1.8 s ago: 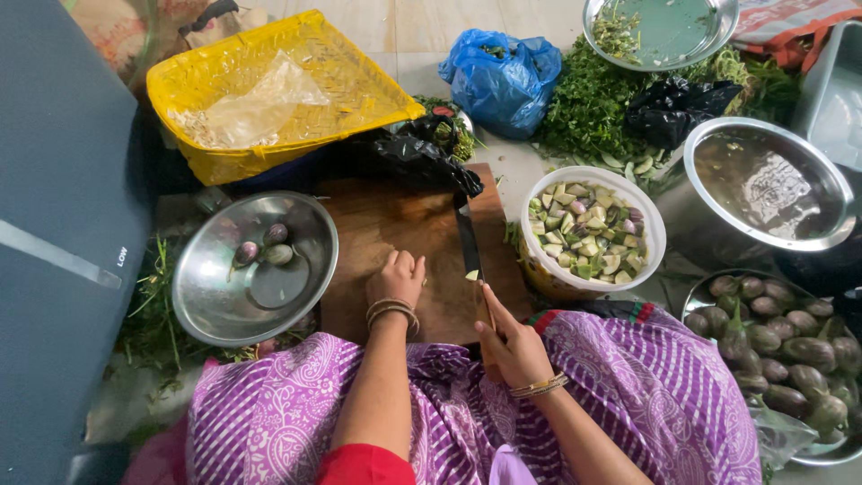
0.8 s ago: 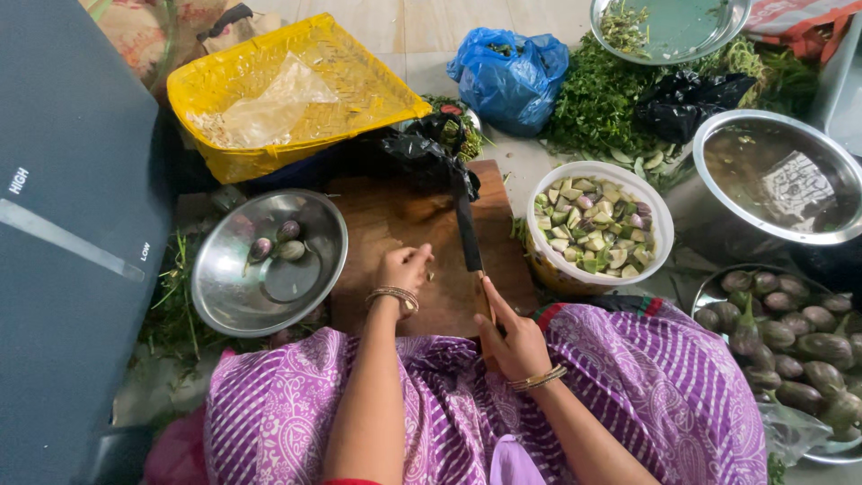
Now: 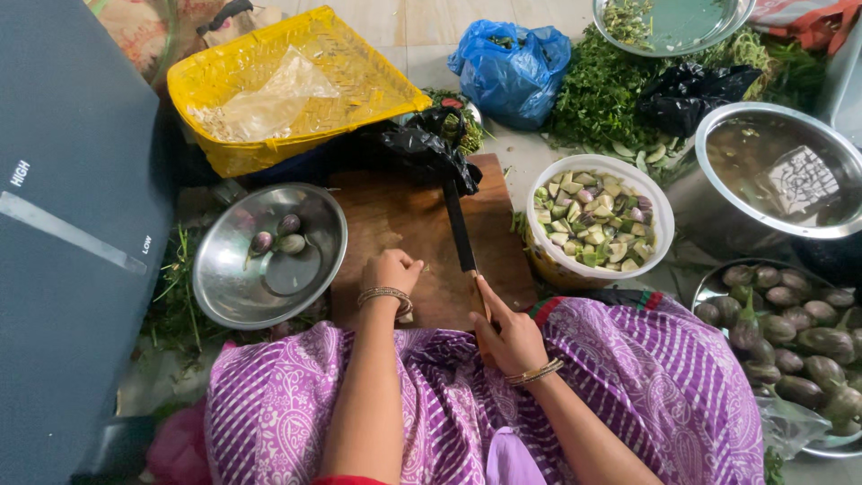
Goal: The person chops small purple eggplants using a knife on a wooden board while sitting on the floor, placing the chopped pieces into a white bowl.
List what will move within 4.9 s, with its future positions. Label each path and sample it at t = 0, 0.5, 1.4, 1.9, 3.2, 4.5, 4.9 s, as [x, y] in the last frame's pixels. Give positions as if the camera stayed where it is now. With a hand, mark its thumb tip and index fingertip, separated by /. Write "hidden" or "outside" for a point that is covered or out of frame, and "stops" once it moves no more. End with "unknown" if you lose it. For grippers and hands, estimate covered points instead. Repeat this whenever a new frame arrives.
knife with black blade and wooden handle: [466, 260] [461, 269] [453, 278] [457, 286] [477, 273] [466, 267] [454, 270]
small purple-green eggplant: [290, 224] [290, 224] hidden hidden [405, 249] [421, 250] [423, 263]
left hand: [420, 262]/[411, 265] [422, 315]/[398, 300] [330, 226]/[315, 215] [321, 250]/[303, 207] [415, 242]/[414, 241] [438, 256]/[415, 238] [433, 269]/[419, 255]
right hand: [474, 319]/[483, 274] [472, 326]/[476, 281] [470, 337]/[474, 295] [472, 346]/[480, 303] [500, 327]/[512, 285] [483, 319]/[491, 284] [473, 325]/[478, 284]

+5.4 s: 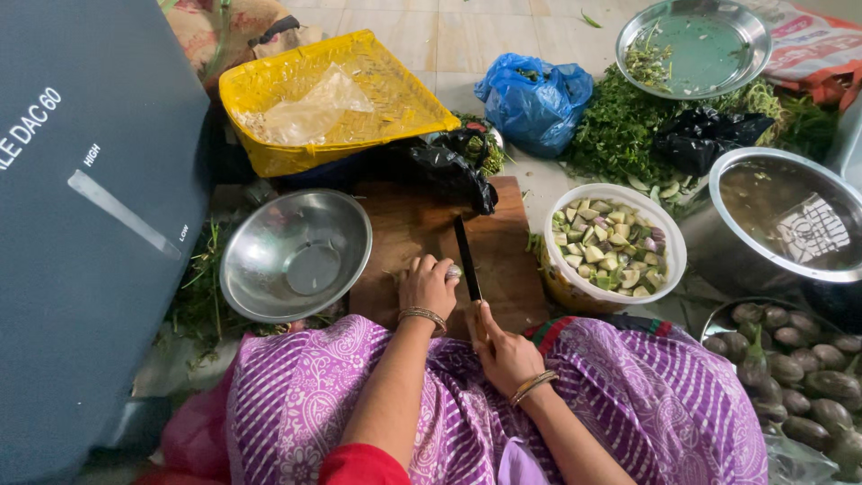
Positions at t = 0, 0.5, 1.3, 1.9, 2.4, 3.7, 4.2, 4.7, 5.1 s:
knife with black blade and wooden handle: [471, 284] [464, 261] [471, 280] [466, 280] [463, 277] [449, 261] [460, 282] [462, 280] [451, 267]
right hand: [481, 342]/[488, 299] [483, 316]/[480, 274] [486, 344]/[491, 297] [484, 343]/[482, 297] [485, 339]/[478, 294] [460, 321]/[462, 275] [470, 342]/[478, 293] [472, 341]/[474, 293] [462, 327]/[462, 277]

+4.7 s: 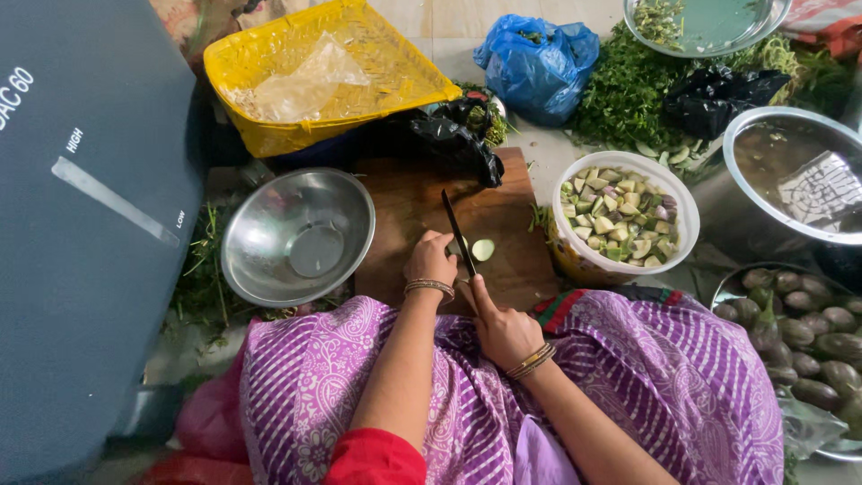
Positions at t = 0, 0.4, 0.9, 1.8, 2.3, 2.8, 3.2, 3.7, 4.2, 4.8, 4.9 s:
knife with black blade and wooden handle: [467, 260] [456, 247] [470, 260] [463, 262] [469, 258] [473, 263] [468, 267] [471, 267] [465, 247] [484, 262] [481, 264]
small purple-green eggplant: [448, 249] [449, 247] [451, 250] [447, 252] [451, 249] [456, 247] [452, 250] [455, 250] [453, 246] [466, 243] [465, 244]
left hand: [454, 257]/[453, 236] [452, 258]/[447, 233] [453, 257]/[442, 243] [449, 256]/[442, 253] [445, 252]/[439, 222] [452, 252]/[449, 242] [446, 254]/[448, 246] [447, 251]/[451, 246] [453, 256]/[447, 233] [460, 258]/[461, 231] [461, 257]/[462, 232]
right hand: [479, 321]/[480, 273] [468, 308]/[467, 257] [488, 323]/[487, 273] [475, 318]/[474, 271] [476, 315]/[477, 271] [480, 323]/[487, 277] [477, 326]/[480, 280] [478, 323]/[481, 277] [479, 304]/[478, 258] [491, 323]/[499, 274] [489, 323]/[498, 274]

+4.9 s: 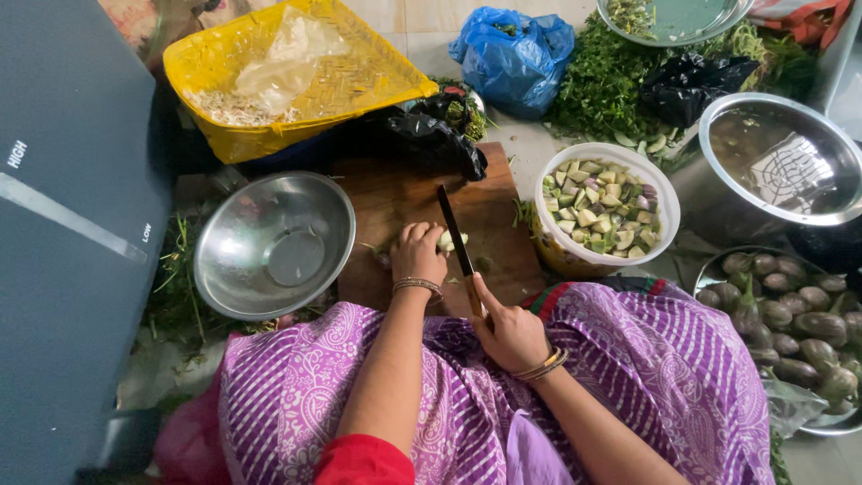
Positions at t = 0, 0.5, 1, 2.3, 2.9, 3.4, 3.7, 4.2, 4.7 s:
knife with black blade and wooden handle: [463, 260] [459, 255] [457, 258] [447, 272] [447, 264] [494, 243] stops
handful of chopped eggplant pieces: [460, 243] [460, 243] [460, 243] [460, 243] [460, 243] [465, 230] [468, 233] [454, 252] [441, 251]
left hand: [443, 254]/[442, 229] [444, 250]/[444, 231] [440, 255]/[433, 235] [452, 242]/[444, 222] [422, 211]/[415, 212] [457, 231]/[457, 223] [468, 244]/[462, 219] [484, 261]/[475, 237] [473, 248]/[460, 239]
right hand: [475, 319]/[480, 270] [470, 311]/[470, 262] [472, 315]/[471, 270] [466, 319]/[459, 275] [464, 319]/[458, 275] [489, 305]/[503, 258] [495, 307]/[513, 263] [487, 305]/[506, 262] [486, 303]/[504, 260]

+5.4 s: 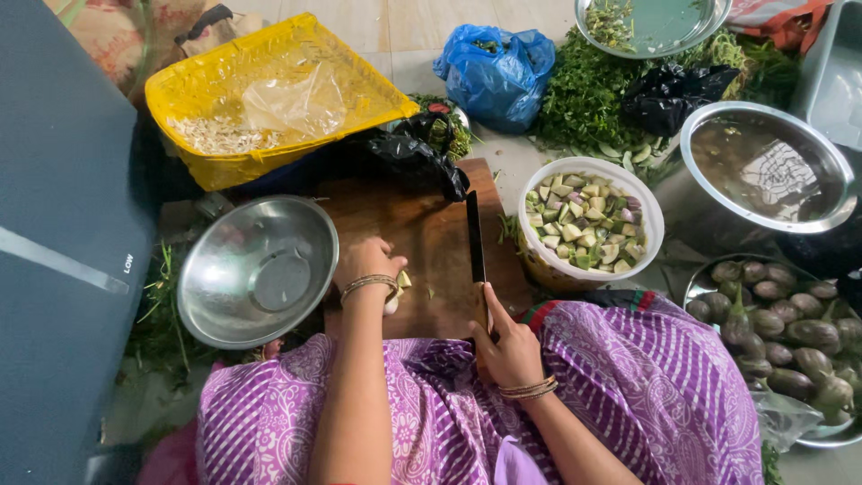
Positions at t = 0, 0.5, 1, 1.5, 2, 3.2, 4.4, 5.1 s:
knife with black blade and wooden handle: [478, 269] [477, 271] [467, 260] [471, 281] [476, 273] [520, 275] [519, 272] [440, 286]
small purple eggplant with thin stem: [364, 286] [364, 286] [364, 286] [364, 286] [364, 286] [381, 271] [406, 257] [418, 267]
small pale green eggplant: [391, 304] [391, 304] [391, 304] [391, 304] [391, 304] [402, 286] [404, 280] hidden
handful of chopped eggplant pieces: [401, 279] [425, 245] [575, 196] hidden hidden hidden hidden hidden
left hand: [402, 253]/[387, 247] [439, 252]/[425, 248] [608, 182]/[575, 166] [405, 291]/[394, 280] [570, 204]/[549, 174] [403, 300]/[371, 260] [415, 283]/[395, 242] [421, 276]/[418, 262]
right hand: [473, 326]/[490, 281] [475, 330]/[489, 283] [474, 337]/[479, 313] [467, 332]/[479, 289] [471, 327]/[486, 284] [506, 329]/[522, 283] [507, 320]/[527, 280] [451, 345]/[455, 298]

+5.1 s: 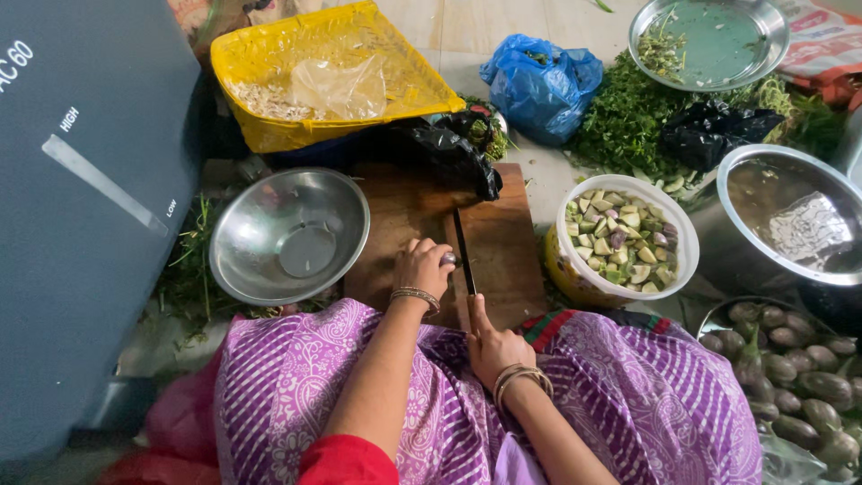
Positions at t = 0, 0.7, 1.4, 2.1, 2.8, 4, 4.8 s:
knife with black blade and wooden handle: [469, 279] [496, 268] [548, 319] [477, 259] [466, 257] [461, 249] [456, 244]
left hand: [451, 267]/[450, 254] [428, 270]/[433, 250] [418, 267]/[404, 248] [438, 266]/[442, 241] [448, 256]/[443, 235] [448, 258]/[450, 247] [453, 255]/[455, 245]
right hand: [471, 337]/[481, 293] [493, 322]/[514, 281] [539, 379]/[556, 336] [475, 317]/[489, 275] [484, 315]/[486, 275] [479, 301]/[475, 261] [475, 296]/[471, 257]

